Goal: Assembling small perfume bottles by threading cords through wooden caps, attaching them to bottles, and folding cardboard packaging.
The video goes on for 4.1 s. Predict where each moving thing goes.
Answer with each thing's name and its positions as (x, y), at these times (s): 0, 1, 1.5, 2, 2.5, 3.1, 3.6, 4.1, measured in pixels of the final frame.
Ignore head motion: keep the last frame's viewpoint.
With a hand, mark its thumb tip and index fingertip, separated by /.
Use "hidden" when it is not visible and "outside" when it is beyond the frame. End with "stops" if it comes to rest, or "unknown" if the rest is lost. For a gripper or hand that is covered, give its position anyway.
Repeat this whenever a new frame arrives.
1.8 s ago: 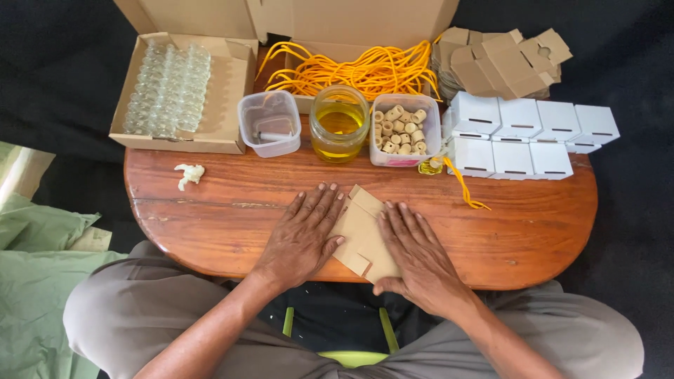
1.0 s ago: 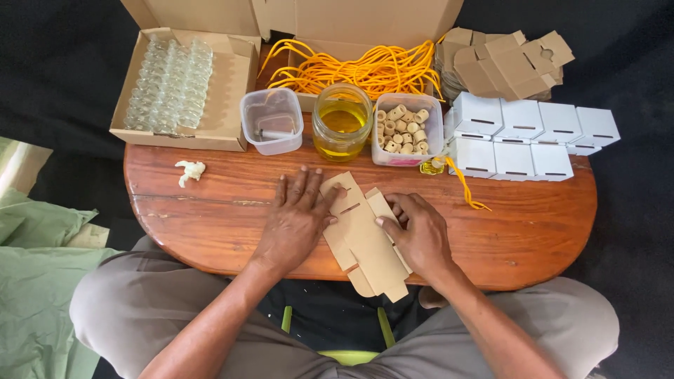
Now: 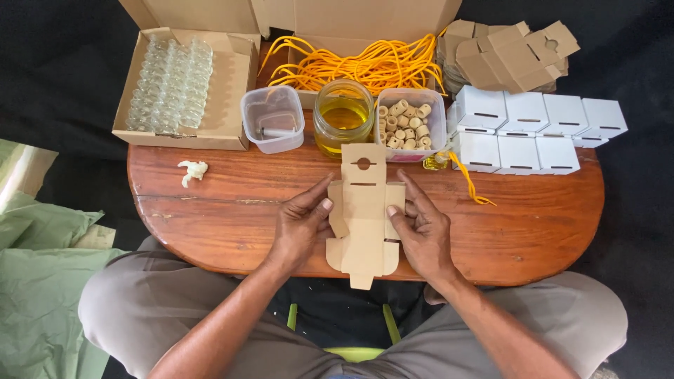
small folding cardboard box, white outside and brown inside: (364, 218) (373, 232) (373, 233) (368, 239) (365, 238) (361, 249) (362, 249) (357, 258)
left hand: (332, 203)/(331, 176) (347, 235)/(353, 188) (348, 238)/(350, 188) (348, 222)/(354, 206) (343, 218)/(350, 206) (342, 221)/(344, 205) (347, 224)/(350, 186) (358, 225)/(363, 191)
right hand: (399, 213)/(404, 179) (403, 207)/(394, 198) (397, 204)/(388, 198) (386, 207)/(378, 203) (391, 204)/(388, 207) (388, 211)/(396, 189) (374, 222)/(368, 196) (377, 218)/(368, 207)

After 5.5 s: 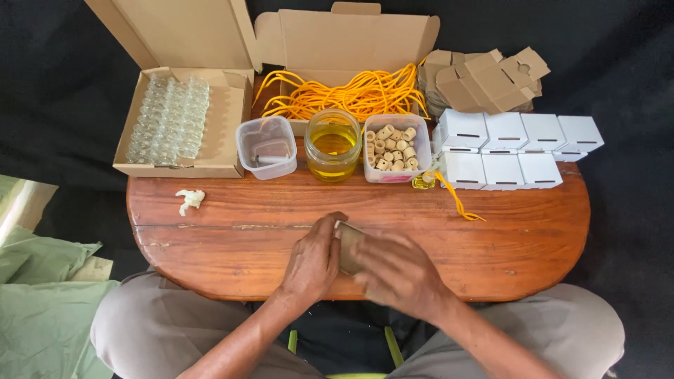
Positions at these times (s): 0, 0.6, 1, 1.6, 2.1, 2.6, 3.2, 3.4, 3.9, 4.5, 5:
small folding cardboard box, white outside and brown inside: (351, 248) (362, 245) (354, 246) (365, 257) (381, 261) (384, 259) (385, 253) (383, 250) (373, 256) (363, 253) (370, 239)
small perfume bottle with wooden cap and orange cord: (424, 181) (424, 181) (424, 181) (424, 181) (424, 181) (424, 181) (424, 181) (433, 180) (359, 244) (349, 241) (350, 240)
left hand: (333, 238)/(344, 220) (330, 230)/(333, 224) (332, 231)/(332, 224) (341, 228)/(344, 228) (356, 232)/(353, 230) (348, 223)/(358, 221) (345, 219)/(356, 215) (347, 220)/(358, 215) (348, 223)/(358, 219) (344, 222)/(356, 219) (350, 222)/(354, 216)
right hand: (355, 279)/(357, 256) (355, 267)/(356, 263) (346, 284)/(358, 249) (377, 233)/(373, 229) (471, 172)/(467, 156) (435, 177)/(433, 162) (429, 182)/(429, 170) (442, 182)/(444, 166) (366, 245)/(362, 229) (356, 238)/(349, 222) (358, 253)/(345, 238)

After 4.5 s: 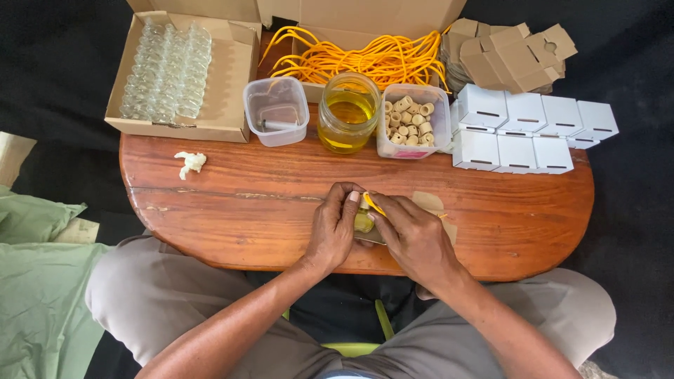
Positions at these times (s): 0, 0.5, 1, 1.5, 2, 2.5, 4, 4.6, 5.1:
small folding cardboard box, white outside and brown inside: (377, 230) (382, 216) (383, 219) (380, 219) (387, 225) (381, 229) (398, 229) (394, 234) (389, 233)
left hand: (360, 197)/(371, 194) (363, 197)/(366, 191) (362, 198)/(365, 192) (365, 203)/(363, 193) (366, 203)/(364, 193) (366, 200)/(370, 194) (377, 214)/(369, 195) (379, 216)/(370, 195) (381, 217)/(371, 196)
right hand: (371, 214)/(364, 197) (372, 228)/(358, 213) (390, 224)/(378, 223) (380, 225)/(367, 230) (408, 215)/(393, 216) (374, 213)/(376, 217) (420, 208)/(413, 211) (398, 219)/(397, 232) (389, 211)/(399, 215)

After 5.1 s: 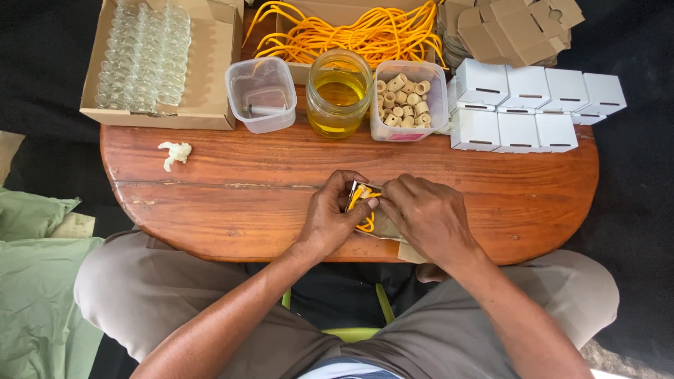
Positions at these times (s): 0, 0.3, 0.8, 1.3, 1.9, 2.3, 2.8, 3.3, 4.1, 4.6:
small folding cardboard box, white outside and brown inside: (384, 219) (384, 214) (380, 207) (376, 211) (378, 204) (361, 205) (368, 207) (365, 205) (356, 208) (352, 207)
small perfume bottle with wooden cap and orange cord: (364, 207) (362, 205) (356, 202) (357, 204) (349, 202) (352, 203) (351, 201) (351, 200) hidden hidden
left hand: (376, 203)/(365, 182) (370, 200)/(359, 181) (362, 193)/(352, 178) (363, 192)/(356, 178) (354, 190)/(348, 175) (360, 195)/(354, 179) (358, 195)/(352, 178) (358, 196)/(354, 179) (340, 188)/(368, 165) (336, 179)/(365, 170)
right hand: (383, 197)/(393, 201) (394, 195)/(389, 187) (381, 239)/(374, 177) (383, 210)/(380, 169) (395, 229)/(391, 170) (359, 244)/(364, 172) (361, 240)/(379, 178) (361, 233)/(373, 179) (348, 238)/(367, 179) (347, 236)/(353, 180)

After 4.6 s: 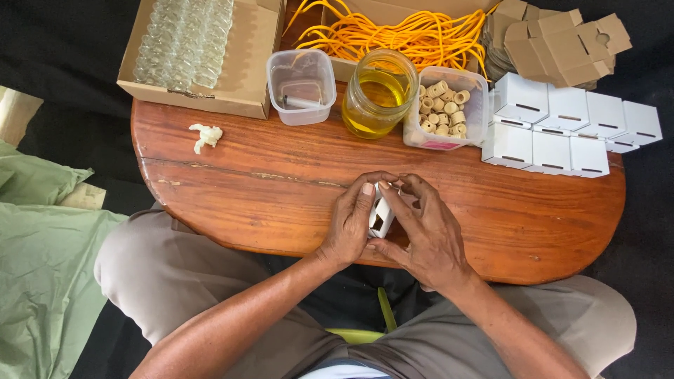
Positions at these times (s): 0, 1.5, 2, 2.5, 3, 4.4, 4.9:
small folding cardboard box, white outside and brown inside: (381, 211) (383, 215) (399, 204) (416, 219) (401, 216) (394, 194) (409, 215)
left hand: (369, 180)/(399, 174) (373, 182)/(402, 178) (400, 204)/(398, 180) (410, 219)/(414, 192) (374, 188)/(390, 191) (377, 195)/(370, 176) (413, 224)/(397, 206)
right hand: (371, 238)/(386, 183) (370, 237)/(373, 196) (389, 228)/(407, 169) (426, 193)/(432, 156) (397, 208)/(406, 173) (407, 211)/(416, 182) (431, 202)/(418, 191)

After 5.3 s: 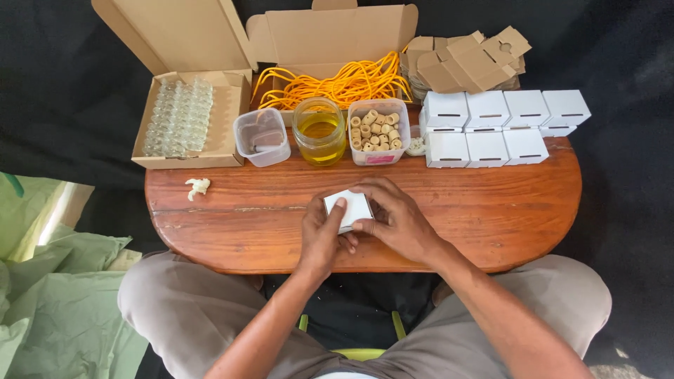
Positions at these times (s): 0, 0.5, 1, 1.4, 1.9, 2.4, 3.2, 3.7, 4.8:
small folding cardboard box, white outside and brown inside: (349, 211) (352, 214) (362, 216) (368, 200) (456, 181) (515, 133) (451, 133) stops
left hand: (341, 199)/(341, 200) (336, 190)/(348, 215) (350, 209)/(353, 210) (358, 203)/(360, 196) (442, 185)/(430, 170) (500, 145)/(483, 122) (445, 181)/(440, 149) (444, 182)/(440, 145) (440, 184)/(436, 147)
right hand: (351, 225)/(351, 187) (345, 236)/(341, 187) (363, 199)/(377, 215) (365, 207)/(373, 169) (461, 175)/(459, 151) (527, 133)/(535, 112) (469, 135)/(475, 124) (468, 138)/(477, 130) (464, 142)/(475, 132)

